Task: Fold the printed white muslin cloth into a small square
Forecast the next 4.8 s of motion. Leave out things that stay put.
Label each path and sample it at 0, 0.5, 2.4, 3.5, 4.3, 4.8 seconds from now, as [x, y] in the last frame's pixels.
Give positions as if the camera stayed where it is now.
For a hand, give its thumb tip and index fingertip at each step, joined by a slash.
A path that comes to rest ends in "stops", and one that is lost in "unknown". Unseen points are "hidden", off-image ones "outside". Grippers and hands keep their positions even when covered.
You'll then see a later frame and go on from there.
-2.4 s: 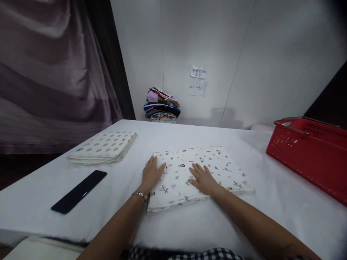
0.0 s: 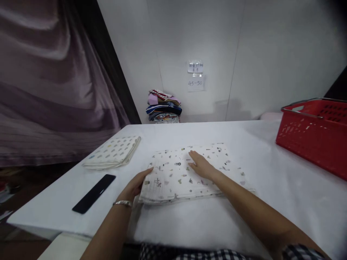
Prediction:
printed white muslin cloth: [192, 172] [200, 171] [217, 165] [215, 166] [215, 166] [206, 167]
left hand: [155, 169]/[158, 176] [179, 146]/[177, 144] [221, 189]/[219, 177] [220, 201]/[223, 184] [202, 175]/[198, 167] [190, 162]/[188, 153]
right hand: [189, 164]/[188, 154] [192, 154]/[190, 149] [231, 159]/[235, 160] [214, 159]/[217, 151] unknown

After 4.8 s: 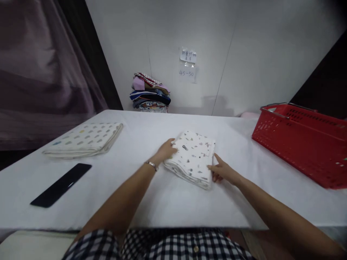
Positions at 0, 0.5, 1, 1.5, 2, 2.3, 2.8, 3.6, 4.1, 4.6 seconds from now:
left hand: [177, 152]/[175, 143] [187, 173]/[186, 165] [192, 178]/[192, 177] [191, 175]/[191, 177] [191, 173]/[189, 177] [191, 173]/[192, 175] [197, 182]/[199, 168] [193, 180]/[200, 173] [194, 182]/[202, 175] [195, 184]/[203, 177]
right hand: [209, 164]/[216, 153] [213, 159]/[208, 155] [210, 164]/[202, 159] [210, 166]/[204, 159] [204, 175]/[199, 174] [205, 176]/[198, 174] [204, 177]/[200, 177] [210, 142]/[212, 141] stops

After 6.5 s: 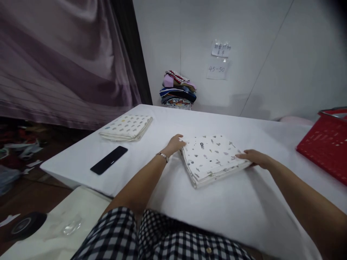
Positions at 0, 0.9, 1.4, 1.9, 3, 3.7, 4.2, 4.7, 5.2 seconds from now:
printed white muslin cloth: [213, 157] [211, 158] [209, 158] [208, 158] [207, 159] [204, 159] [207, 159] [208, 154] [209, 155]
left hand: [185, 146]/[183, 139] [177, 146]/[179, 141] [177, 146]/[182, 144] [177, 147]/[182, 144] [177, 147]/[181, 144] [175, 146]/[179, 143] [190, 154]/[192, 149] [206, 178]/[208, 170] [205, 182]/[210, 173]

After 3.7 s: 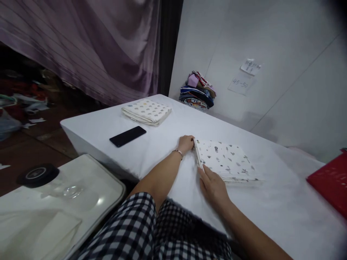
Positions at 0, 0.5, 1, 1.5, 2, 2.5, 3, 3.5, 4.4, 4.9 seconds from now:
left hand: [193, 141]/[196, 140] [210, 152]/[212, 148] [226, 178]/[227, 172] [222, 183]/[227, 176] [222, 184]/[228, 176] [222, 181]/[223, 178] [221, 177]/[225, 173] [220, 170]/[223, 164] [222, 180]/[223, 176] [221, 182]/[222, 182]
right hand: [204, 179]/[199, 169] [208, 185]/[204, 170] [265, 174]/[261, 178] [258, 175]/[260, 181] [258, 175]/[260, 179] [255, 183]/[247, 175] [256, 182]/[246, 173] [252, 183]/[247, 172] stops

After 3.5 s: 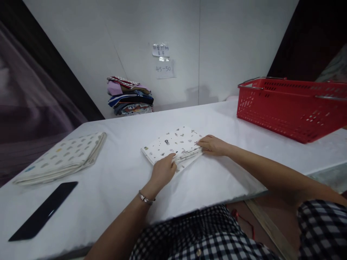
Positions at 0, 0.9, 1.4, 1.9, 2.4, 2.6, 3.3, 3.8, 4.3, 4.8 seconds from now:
left hand: [173, 163]/[175, 155] [179, 169]/[179, 165] [178, 172]/[180, 171] [175, 187]/[180, 178] [153, 164]/[152, 170] [156, 163]/[154, 171] [149, 156]/[149, 163] [147, 151]/[145, 156] [141, 152]/[144, 150] [140, 152]/[145, 150]
right hand: [203, 151]/[196, 146] [202, 151]/[196, 149] [202, 153]/[194, 148] [193, 165]/[185, 155] [166, 176]/[158, 170] [167, 178]/[160, 173] stops

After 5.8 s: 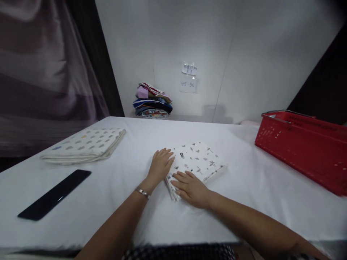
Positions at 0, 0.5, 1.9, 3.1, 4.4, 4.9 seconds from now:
left hand: [172, 159]/[175, 155] [184, 170]/[184, 161] unknown
right hand: [177, 192]/[170, 183] [222, 152]/[219, 153] [204, 145]/[206, 150] [190, 149]/[190, 143] [170, 181]/[165, 169] [168, 194]/[162, 179]

